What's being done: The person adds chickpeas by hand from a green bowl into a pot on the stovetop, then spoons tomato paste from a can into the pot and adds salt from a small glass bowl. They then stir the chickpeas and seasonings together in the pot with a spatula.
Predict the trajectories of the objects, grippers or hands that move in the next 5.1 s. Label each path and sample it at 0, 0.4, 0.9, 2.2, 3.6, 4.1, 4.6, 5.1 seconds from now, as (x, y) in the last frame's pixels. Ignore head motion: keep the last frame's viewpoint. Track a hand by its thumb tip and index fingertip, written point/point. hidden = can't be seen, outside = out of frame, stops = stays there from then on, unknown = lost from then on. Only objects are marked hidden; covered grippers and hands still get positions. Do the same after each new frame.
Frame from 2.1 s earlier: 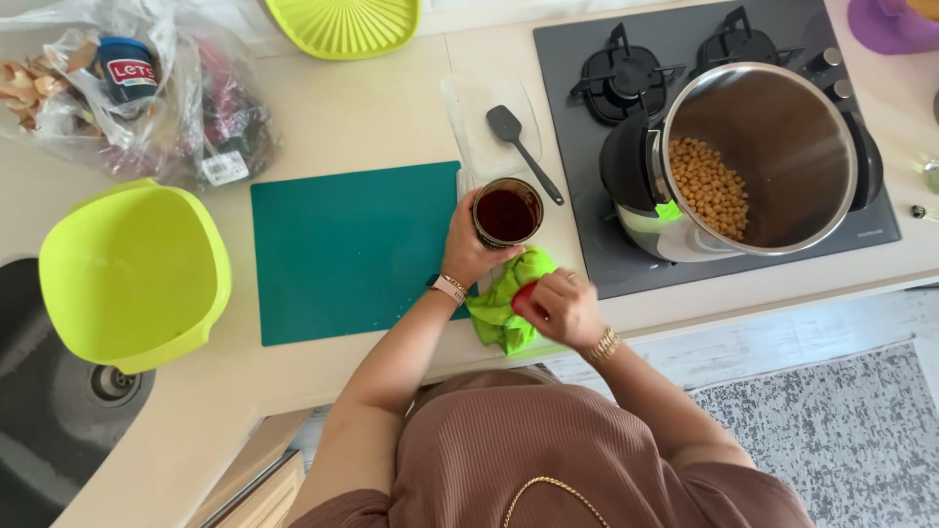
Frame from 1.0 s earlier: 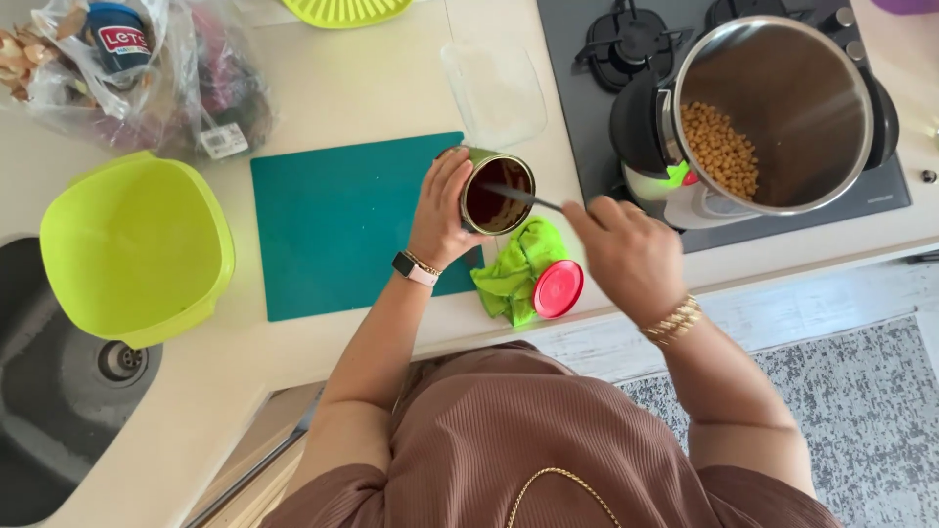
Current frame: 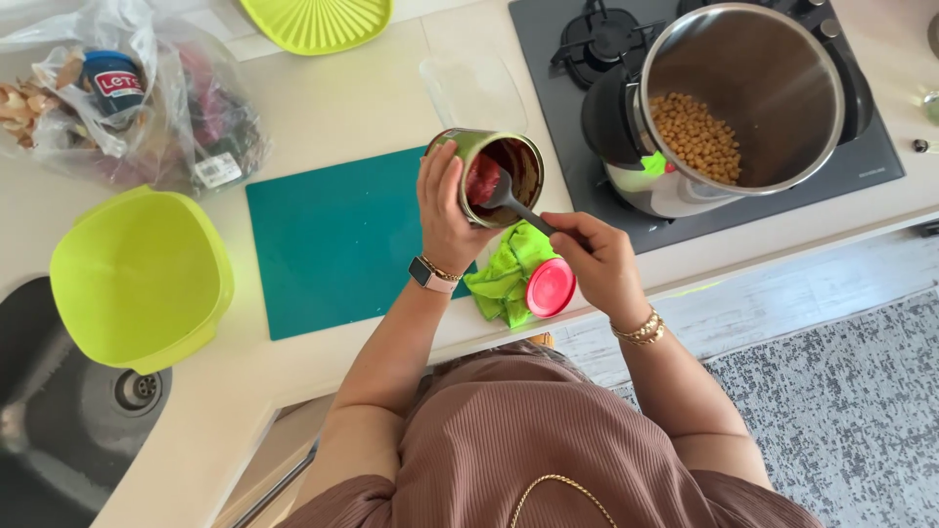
tomato paste can: (489, 176) (529, 149) (557, 138) (545, 149) (525, 167) (525, 158) stops
red plastic can lid: (550, 287) (550, 287) (550, 287) (550, 287) (550, 287) (550, 287) (581, 290) (611, 234)
dark gray spatula: (528, 214) (716, 128) (764, 89) (605, 180) (766, 129) (736, 125) (745, 151) (753, 144)
left hand: (521, 210)/(458, 159) (547, 188)/(491, 120) (582, 169)/(527, 109) (575, 172)/(533, 140) (555, 193)/(498, 145) (586, 246)/(575, 203) (577, 260)/(571, 258) (587, 206)/(599, 194)
right hand: (554, 237)/(546, 221) (734, 184)/(739, 162) (809, 123)/(796, 121) (652, 195)/(646, 177) (815, 129)/(808, 140) (783, 120)/(779, 125) (788, 147)/(787, 153) (650, 230)/(597, 200)

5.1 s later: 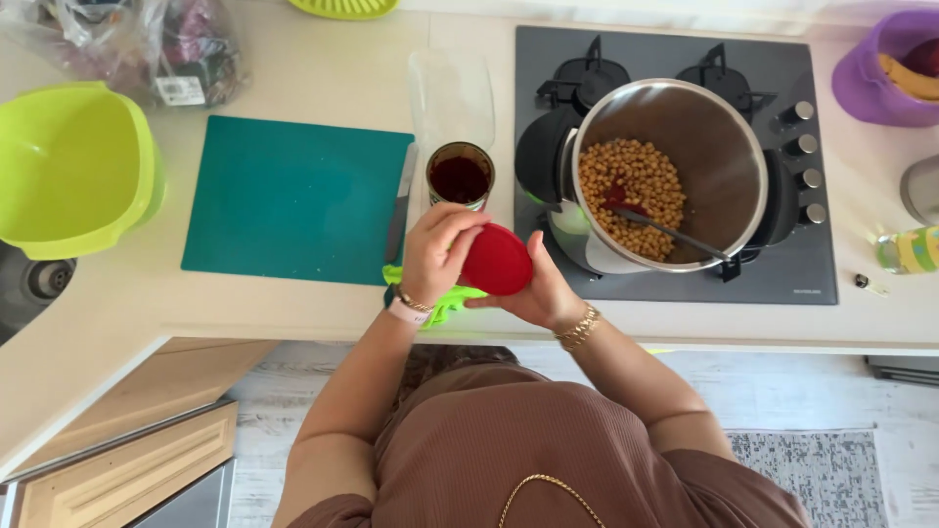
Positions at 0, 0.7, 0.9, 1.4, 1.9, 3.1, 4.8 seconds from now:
red plastic can lid: (496, 260) (435, 144) (559, 262) stops
left hand: (474, 226)/(482, 217) (416, 165)/(417, 145) (471, 222)/(473, 210) (809, 311)/(828, 295) outside outside outside
right hand: (522, 263)/(495, 224) (421, 184)/(444, 123) (460, 225)/(459, 171) (809, 329)/(829, 304) outside outside unknown

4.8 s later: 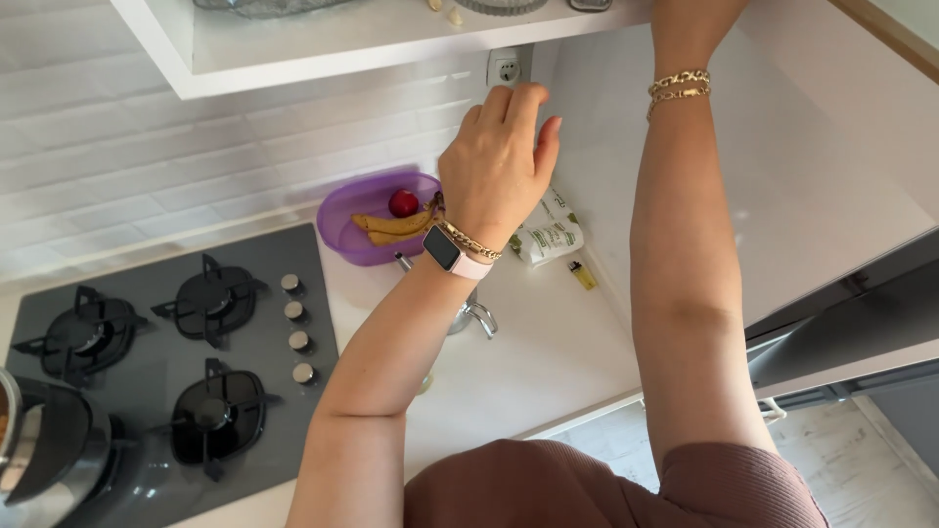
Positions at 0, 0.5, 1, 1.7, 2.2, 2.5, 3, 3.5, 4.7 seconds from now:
striped mug with gold handle: hidden (674, 74) (330, 426) outside outside outside outside outside outside
small pink spoon: hidden (727, 41) (376, 377) outside outside outside outside (8, 443) outside
left hand: (550, 117)/(536, 98) (538, 133)/(527, 95) (309, 427)/(341, 347) outside outside outside outside outside outside/(50, 492)

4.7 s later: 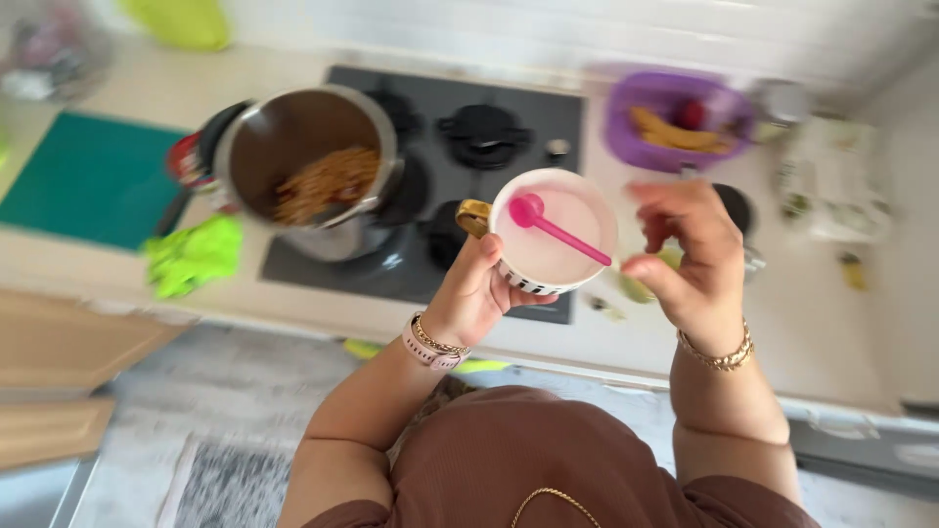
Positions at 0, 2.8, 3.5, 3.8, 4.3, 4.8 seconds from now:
striped mug with gold handle: (552, 230) outside hidden hidden hidden hidden
ribbed glass bowl: hidden hidden (674, 226) (539, 266) (434, 285) (418, 252)
ribbed glass lid: hidden outside (525, 149) (428, 191) (321, 222) (269, 230)
left hand: (494, 236)/(526, 206) outside (493, 164)/(512, 123) (382, 215)/(400, 164) (272, 254)/(280, 206) (230, 253)/(235, 210)

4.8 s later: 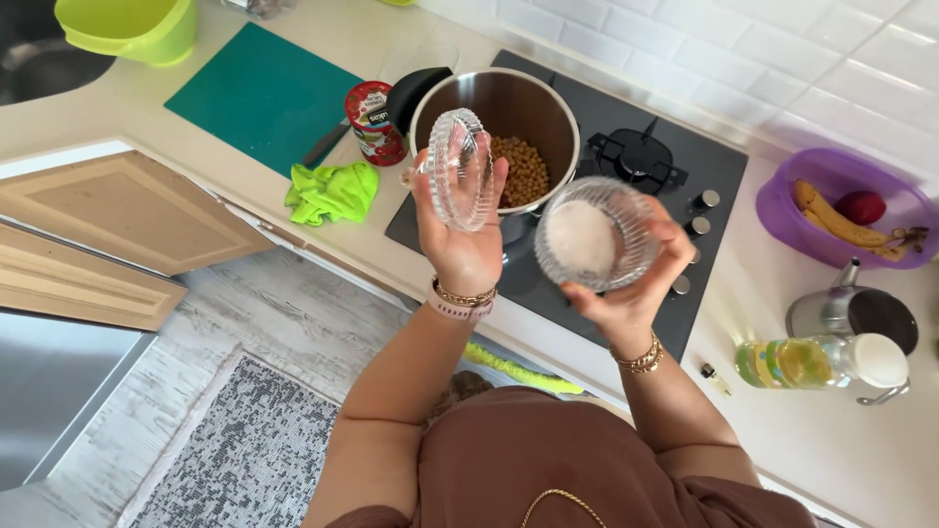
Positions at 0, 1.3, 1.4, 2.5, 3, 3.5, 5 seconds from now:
ribbed glass bowl: (596, 235) (520, 90) (517, 94) (555, 112) (555, 90) (520, 87) outside
ribbed glass lid: (458, 170) (401, 153) (402, 149) (441, 63) (430, 67) (430, 73) hidden
left hand: (419, 181)/(434, 143) (362, 166)/(374, 134) (363, 163)/(376, 131) (412, 65)/(417, 54) (396, 75)/(399, 52) (398, 83)/(394, 56) outside
right hand: (557, 289)/(645, 225) (541, 116)/(512, 116) (548, 115)/(512, 123) (523, 153)/(596, 96) (532, 140)/(580, 73) (548, 137)/(519, 139) outside

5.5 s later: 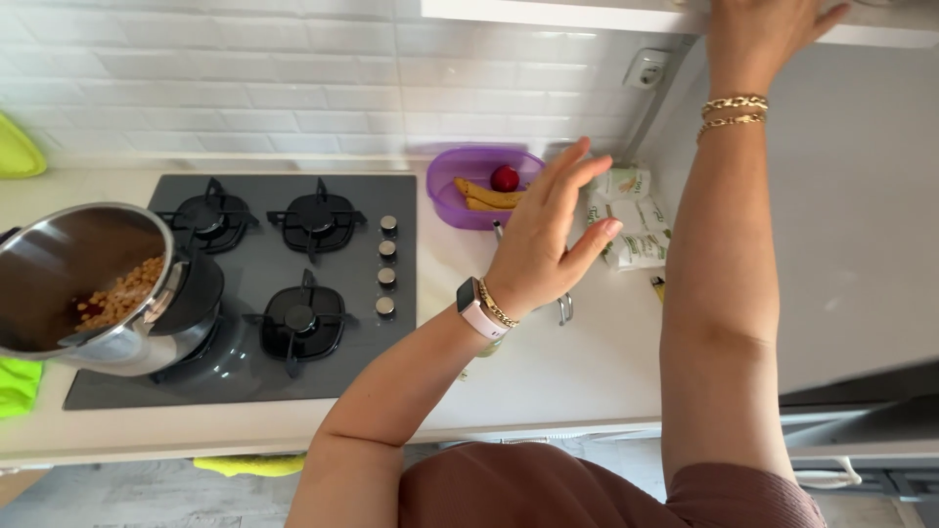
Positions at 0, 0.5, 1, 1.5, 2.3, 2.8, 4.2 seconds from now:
dark gray spatula: hidden hidden hidden (208, 283) (139, 317) (181, 257) (185, 257)
left hand: (616, 224)/(602, 159) (505, 274)/(483, 216) outside outside (55, 229)/(53, 215) stops

